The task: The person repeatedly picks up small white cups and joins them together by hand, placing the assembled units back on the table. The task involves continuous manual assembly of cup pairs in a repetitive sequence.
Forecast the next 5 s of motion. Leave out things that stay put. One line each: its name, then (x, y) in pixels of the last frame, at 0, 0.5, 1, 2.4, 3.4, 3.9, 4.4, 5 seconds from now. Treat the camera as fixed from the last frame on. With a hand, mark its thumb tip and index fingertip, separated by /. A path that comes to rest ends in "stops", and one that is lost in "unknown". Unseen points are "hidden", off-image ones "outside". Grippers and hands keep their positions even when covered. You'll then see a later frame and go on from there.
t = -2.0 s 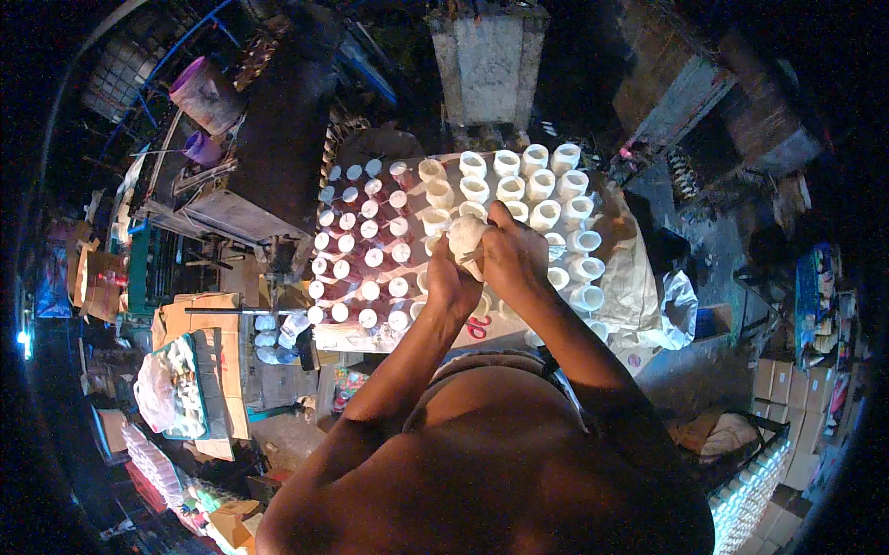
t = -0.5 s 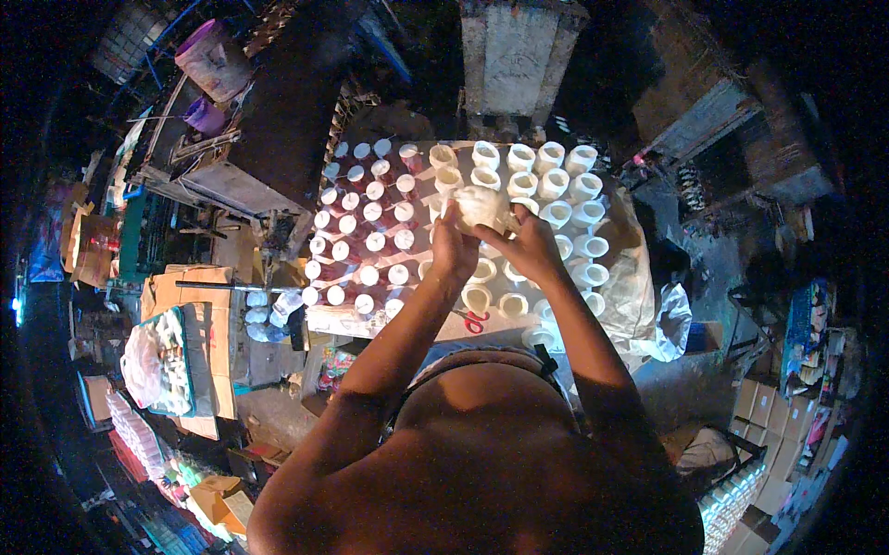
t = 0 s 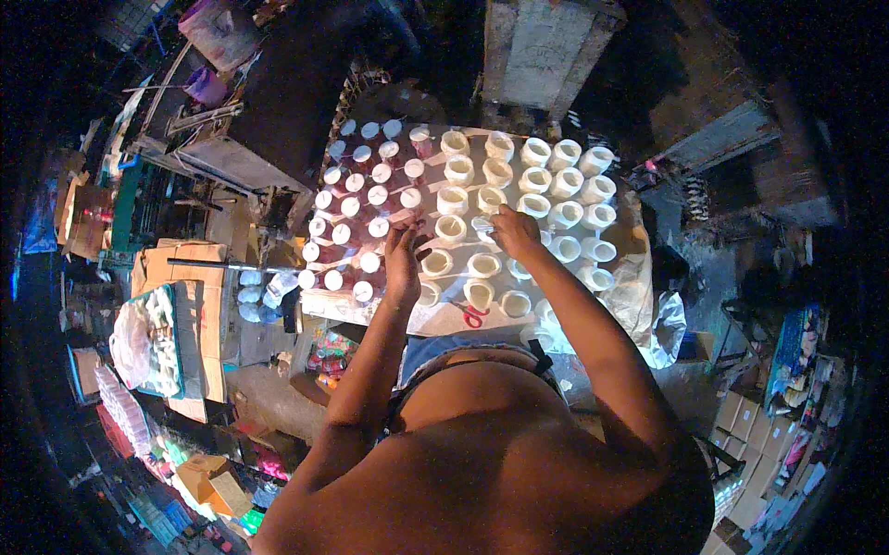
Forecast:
white rubber cup mold: (483, 266) (483, 266) (464, 263) (487, 265) (485, 225) (493, 239) (490, 249) (501, 246)
bundle of short white wicks: (512, 242) (502, 254) (493, 266) (548, 251) (538, 228) (557, 241) (555, 245) (546, 251)
left hand: (412, 225)/(415, 218) (441, 244)/(446, 241) (447, 232)/(471, 239) (507, 259)/(501, 256) (510, 248)/(479, 196) (506, 250)/(506, 228) (513, 259)/(506, 234) (513, 259)/(516, 235)
right hand: (495, 233)/(494, 224) (494, 259)/(501, 251) (490, 281)/(491, 260) (523, 259)/(524, 257) (524, 231)/(517, 229) (537, 252)/(542, 238) (535, 248)/(541, 237) (537, 264)/(547, 245)

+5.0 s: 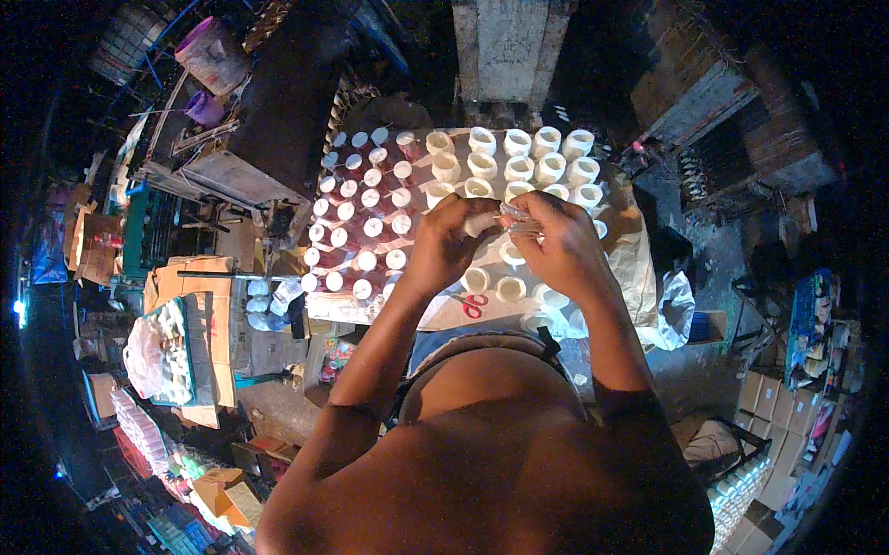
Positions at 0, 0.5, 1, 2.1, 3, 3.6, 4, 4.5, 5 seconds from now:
white rubber cup mold: (481, 223) (484, 225) (487, 226) (458, 205) (468, 208) (471, 210) (463, 241) (468, 253) (468, 253)
bundle of short white wicks: (517, 216) (513, 229) (517, 221) (502, 220) (514, 243) (501, 233) hidden hidden hidden
left hand: (492, 232)/(491, 208) (491, 238)/(493, 203) (500, 250)/(492, 200) (429, 194)/(461, 183) (453, 202)/(423, 190) (436, 203)/(455, 204) (474, 282)/(456, 263) (475, 283)/(463, 271) (446, 275)/(474, 288)
right hand: (510, 230)/(517, 211) (504, 239)/(510, 215) (517, 229)/(512, 208) (482, 218)/(492, 209) (497, 243)/(491, 223) (478, 229)/(496, 214) (473, 248)/(476, 236) (486, 260)/(488, 248) (477, 299)/(488, 267)

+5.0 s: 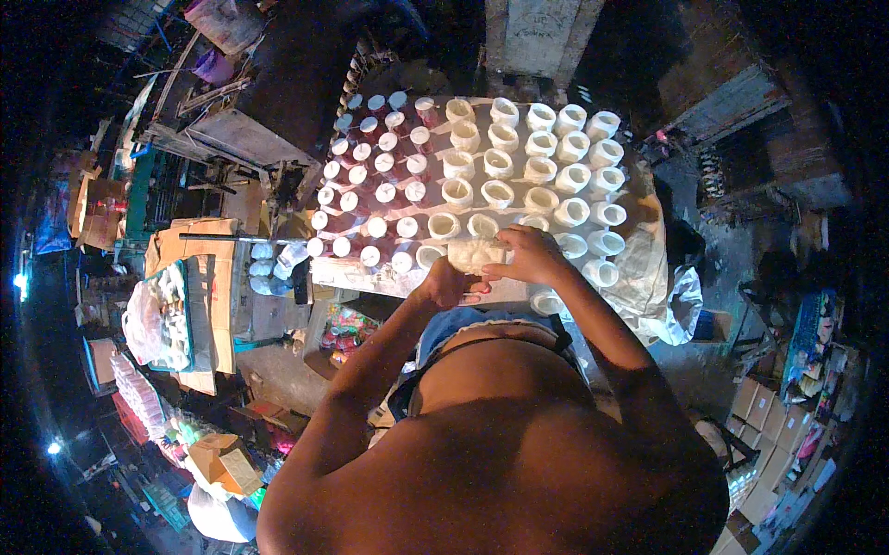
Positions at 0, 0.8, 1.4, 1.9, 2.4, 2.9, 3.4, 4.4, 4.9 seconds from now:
white rubber cup mold: (476, 255) (478, 255) (490, 255) (495, 251) (500, 247) (508, 230) (506, 240) (512, 234) (511, 224)
bundle of short white wicks: hidden hidden (511, 221) (523, 213) (530, 203) (536, 216) (534, 233) (540, 226) (579, 187)
left hand: (458, 247)/(485, 262) (498, 270)/(486, 235) (497, 227)/(499, 223) (501, 221)/(501, 219) (502, 223)/(501, 216) (517, 257)/(511, 203) (510, 248)/(511, 229) (519, 266)/(509, 210) (488, 199)/(487, 187)
right hand: (489, 274)/(502, 242) (504, 238)/(507, 227) (510, 231)/(513, 235) (516, 222)/(520, 234) (515, 217)/(519, 216) (532, 228)/(546, 218) (539, 244)/(547, 227) (546, 233)/(539, 221) (554, 191)/(565, 177)

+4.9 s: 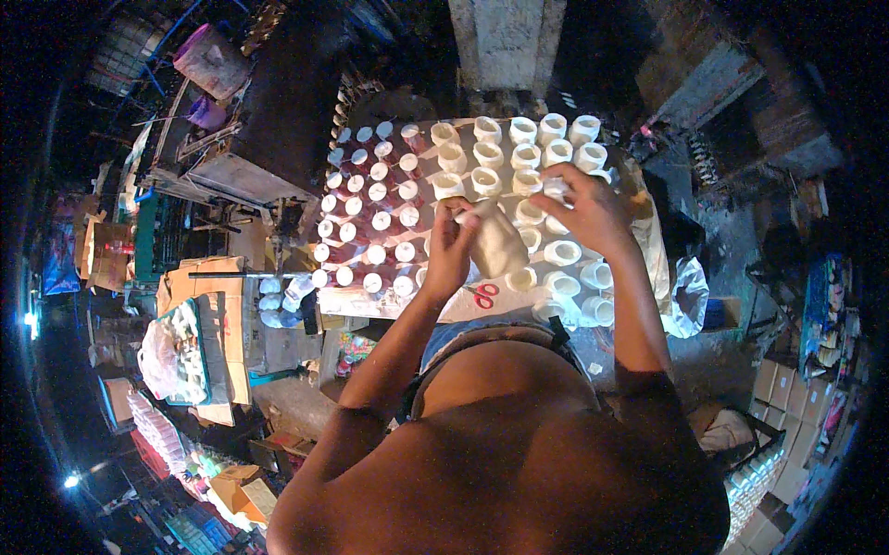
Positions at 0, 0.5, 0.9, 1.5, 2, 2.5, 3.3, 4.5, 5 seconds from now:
white rubber cup mold: (495, 239) (478, 224) (484, 229) (477, 209) (463, 220) (475, 286) (481, 271) hidden hidden
white rubber cup mold: (521, 279) (521, 279) (521, 279) (521, 279) (521, 279) (519, 278) (521, 268) (517, 258) (495, 247)
bundle of short white wicks: (558, 194) (490, 244) (505, 244) (526, 244) (524, 240) (531, 250) (541, 263) (553, 231) (599, 208)
left hand: (474, 217)/(472, 206) (444, 209)/(474, 202) (445, 211)/(466, 203) (457, 208)/(437, 191) (432, 210)/(437, 205) (468, 268)/(486, 275) (484, 246)/(502, 267) (528, 236)/(527, 229) (492, 210)/(494, 212)
right hand: (534, 202)/(544, 187) (495, 240)/(499, 229) (477, 237)/(491, 216) (510, 245)/(512, 238) (507, 244)/(507, 242) (527, 279)/(525, 264) (540, 268)/(539, 254) (543, 235)/(550, 238) (585, 218)/(585, 223)

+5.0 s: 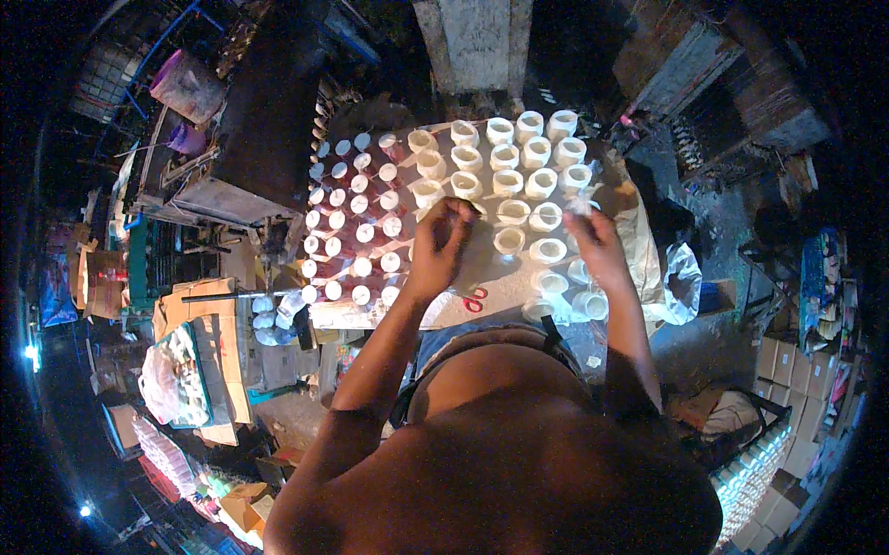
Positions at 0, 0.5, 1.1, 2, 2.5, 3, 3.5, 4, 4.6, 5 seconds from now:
white rubber cup mold: (474, 253) (480, 255) (488, 237) (490, 239) (496, 237) (490, 234) (503, 236) (484, 219) (481, 209) (473, 209)
bundle of short white wicks: (579, 204) (578, 197) (564, 215) (520, 237) (530, 230) (526, 232) (513, 232) (580, 214) (489, 229) (475, 218)
left hand: (469, 216)/(471, 217) (467, 218)/(469, 218) (495, 245)/(488, 209) (507, 257)/(497, 220) (512, 267)/(496, 219) (510, 263)/(496, 214) (521, 258)/(507, 213) (454, 196)/(480, 193) (446, 202)/(478, 193) (443, 205)/(470, 192)
right hand: (565, 216)/(567, 220) (554, 191)/(536, 191) (544, 224)/(546, 216) (524, 240)/(530, 230) (534, 239)/(528, 224) (517, 243)/(517, 222) (519, 235)/(515, 218) (555, 210)/(561, 205) (489, 232)/(490, 220) (486, 216)/(490, 212)

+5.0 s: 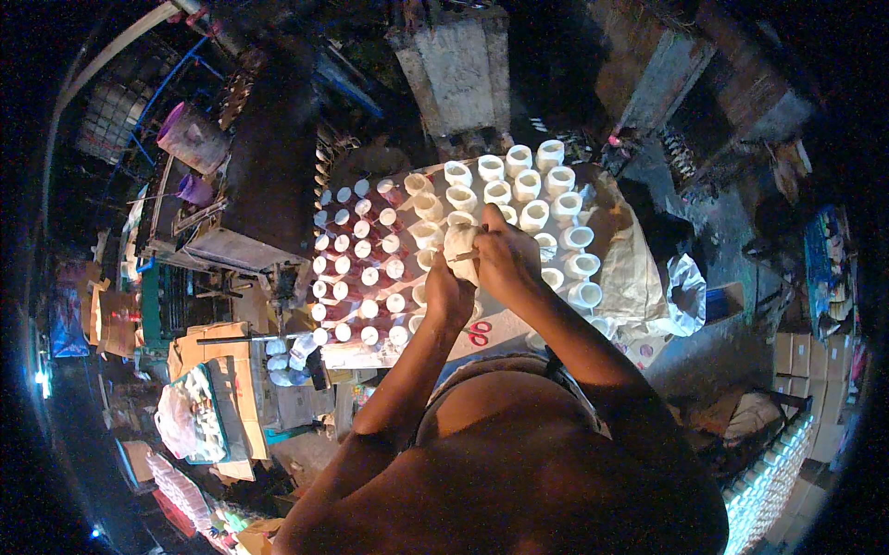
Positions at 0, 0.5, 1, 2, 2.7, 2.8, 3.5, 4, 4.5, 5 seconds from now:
white rubber cup mold: (463, 250) (459, 256) (450, 251) (499, 303) (511, 312) stops
white rubber cup mold: (507, 276) (507, 276) (507, 276) (507, 276) (507, 276) (507, 276) (483, 263) (485, 287) (484, 279) (488, 262)
bundle of short white wicks: (467, 257) (479, 269) (503, 270) hidden hidden hidden (531, 250) (525, 250) (535, 247) (530, 230)
left hand: (439, 246)/(462, 232) (432, 249)/(451, 237) (426, 240)/(422, 232) (446, 276)/(450, 270) (467, 275)/(471, 273) (464, 275)/(470, 275) (506, 265)/(496, 253) (507, 272)/(507, 266) (498, 267)/(491, 239) (474, 249)/(482, 231)
right hand: (477, 254)/(481, 250) (475, 259)/(481, 256) (497, 272)/(495, 259) (512, 310)/(516, 303) (519, 270)/(521, 265) (515, 271)/(516, 267) (529, 273)/(526, 257) (519, 268)/(514, 247) (516, 265)/(515, 259) (502, 241)/(498, 240)

